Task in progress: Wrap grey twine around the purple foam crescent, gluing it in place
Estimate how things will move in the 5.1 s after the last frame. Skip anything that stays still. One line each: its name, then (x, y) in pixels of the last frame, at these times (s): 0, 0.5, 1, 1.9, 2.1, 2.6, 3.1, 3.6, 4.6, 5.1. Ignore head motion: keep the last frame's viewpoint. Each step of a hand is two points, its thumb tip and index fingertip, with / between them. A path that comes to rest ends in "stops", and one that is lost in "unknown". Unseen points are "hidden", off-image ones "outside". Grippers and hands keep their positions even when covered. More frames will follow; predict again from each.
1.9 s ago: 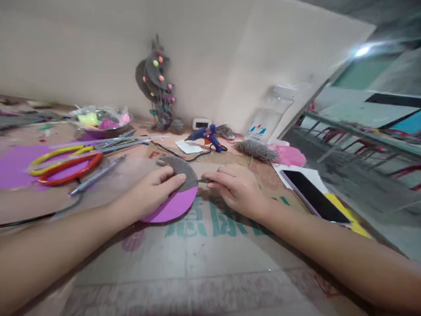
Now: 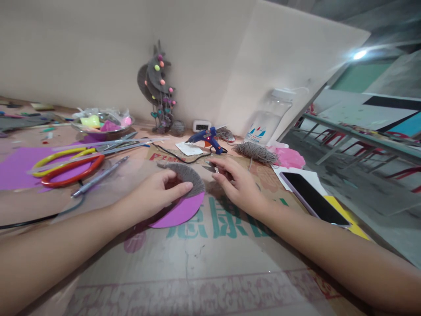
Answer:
small pink thread snips: (211, 169) (220, 177) (218, 179) (216, 184) (217, 180) (214, 180) (209, 186) stops
left hand: (194, 184)/(185, 193) (192, 182)/(183, 200) (193, 191)/(187, 198) (188, 174)/(184, 194) (194, 183)/(187, 196) (192, 191)/(185, 193) stops
right hand: (215, 173)/(208, 161) (204, 184)/(204, 188) (203, 185)/(208, 192) (202, 191)/(208, 197) (202, 185)/(208, 193) (213, 186)/(206, 174) (207, 188)/(207, 180) (208, 185)/(207, 182) (206, 189)/(206, 185) (206, 189)/(207, 186)

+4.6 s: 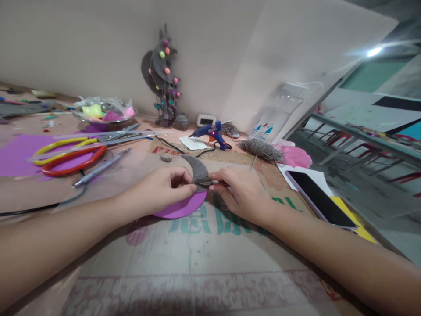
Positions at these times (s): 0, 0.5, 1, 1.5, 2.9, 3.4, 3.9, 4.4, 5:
purple foam crescent partly wrapped in grey twine: (201, 189) (201, 189) (201, 188) (197, 190) (195, 195) (193, 199) stops
small pink thread snips: (211, 183) (211, 183) (210, 182) (207, 185) (208, 185) (206, 188) stops
left hand: (196, 187)/(189, 191) (196, 188)/(187, 193) (197, 186)/(187, 191) (200, 179)/(198, 166) (188, 180)/(195, 177) (188, 182)/(194, 182) (190, 183)/(195, 184) (189, 182)/(194, 181) (192, 182)/(198, 183)
right hand: (211, 185)/(211, 180) (211, 184)/(211, 182) (212, 185)/(210, 178) (211, 190)/(204, 178) (211, 192)/(206, 184) (209, 193)/(203, 188) (207, 192)/(201, 189) (210, 192)/(204, 187) (207, 193)/(200, 188)

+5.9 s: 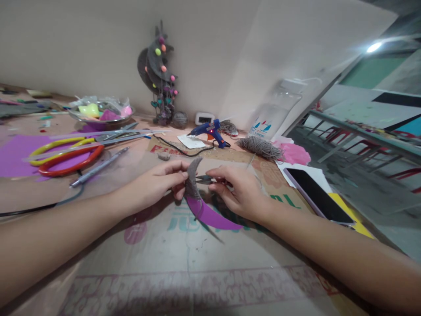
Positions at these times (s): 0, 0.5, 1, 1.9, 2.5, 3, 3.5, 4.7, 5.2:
purple foam crescent partly wrapped in grey twine: (193, 197) (192, 197) (191, 196) (190, 199) (190, 199) (189, 199) (189, 199) (199, 189) (209, 171)
small pink thread snips: (209, 179) (209, 179) (211, 177) (205, 186) (206, 186) (205, 186) (205, 186) (218, 177) (227, 163)
grey twine strand: hidden hidden hidden hidden hidden hidden hidden (193, 199) (190, 187)
left hand: (191, 176)/(196, 177) (190, 176)/(195, 176) (190, 176)/(195, 176) (190, 177)/(196, 175) (189, 179)/(195, 175) (191, 177)/(195, 176) (190, 178)/(195, 176) (195, 180)/(203, 170) (201, 163)/(193, 172)
right hand: (212, 185)/(207, 177) (211, 183)/(208, 179) (213, 184)/(210, 175) (209, 189)/(204, 185) (209, 190)/(204, 184) (208, 189)/(204, 185) (209, 189)/(204, 185) (204, 182)/(197, 180) (214, 166)/(212, 176)

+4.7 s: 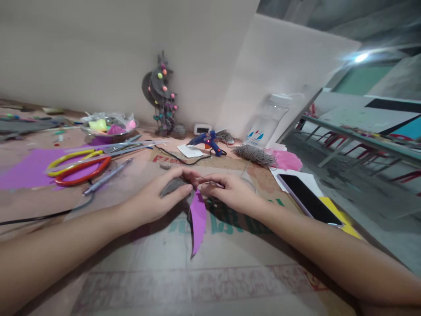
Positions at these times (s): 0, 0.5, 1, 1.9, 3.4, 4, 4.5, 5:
purple foam crescent partly wrapped in grey twine: (196, 195) (204, 178) (180, 126) (193, 166) (192, 171) (193, 176) stops
small pink thread snips: (213, 183) (223, 171) (200, 218) (217, 170) (221, 177) stops
blue hot glue gun: (207, 140) (207, 140) (207, 140) (207, 140) (233, 165) (232, 182) (229, 186) (228, 187)
grey twine strand: (191, 204) (189, 193) (186, 183) (205, 209) stops
left hand: (192, 186)/(199, 177) (197, 172)/(191, 180) (171, 120)/(170, 129) (187, 163)/(182, 170) (185, 165)/(179, 175) (187, 169)/(181, 179) (188, 170)/(185, 174) (189, 171)/(184, 178)
right hand: (201, 188)/(195, 187) (209, 174)/(207, 183) (201, 216)/(189, 212) (218, 176)/(214, 167) (224, 174)/(224, 180) (221, 191)/(223, 191) (217, 195)/(217, 188) (215, 196)/(215, 188)

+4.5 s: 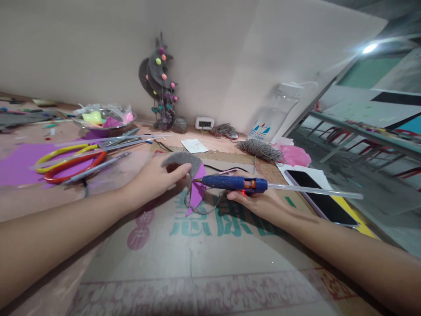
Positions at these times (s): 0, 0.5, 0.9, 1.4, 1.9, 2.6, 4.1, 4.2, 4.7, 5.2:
blue hot glue gun: (237, 183) (235, 185) (235, 186) (235, 185) (236, 183) (239, 179) (245, 171) (243, 170) (238, 129) (215, 133)
left hand: (191, 166)/(188, 171) (192, 167)/(186, 175) (191, 167)/(187, 174) (191, 168)/(187, 174) (191, 167)/(183, 177) stops
right hand: (224, 194)/(222, 186) (221, 194)/(220, 186) (221, 195)/(220, 187) (221, 195)/(221, 187) (222, 191)/(225, 185) (225, 185)/(233, 187) (228, 176)/(233, 179) (229, 175)/(232, 179) (232, 137)/(229, 145) (211, 140)/(216, 145)

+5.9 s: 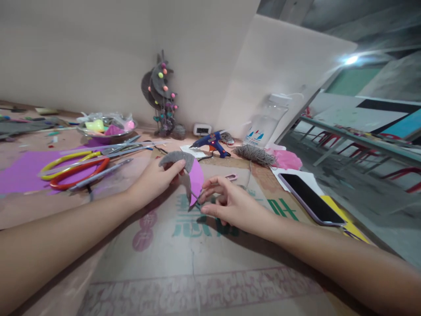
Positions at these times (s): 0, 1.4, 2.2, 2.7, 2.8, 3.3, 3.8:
purple foam crescent partly wrapped in grey twine: (194, 169) (194, 166) (201, 187) (199, 188) (199, 189) (200, 193) (201, 196)
grey twine strand: (199, 201) (197, 202) (212, 179) stops
left hand: (185, 162)/(182, 172) (184, 159)/(182, 170) (193, 179)/(190, 187) (193, 178)/(186, 189) (193, 180)/(185, 190) (195, 184)/(188, 192) (196, 187)/(188, 194)
right hand: (201, 209)/(203, 190) (201, 203)/(206, 197) (216, 174)/(215, 178) (214, 180)/(214, 182) (215, 179)/(215, 181) (216, 177)/(215, 180) (217, 175)/(217, 178)

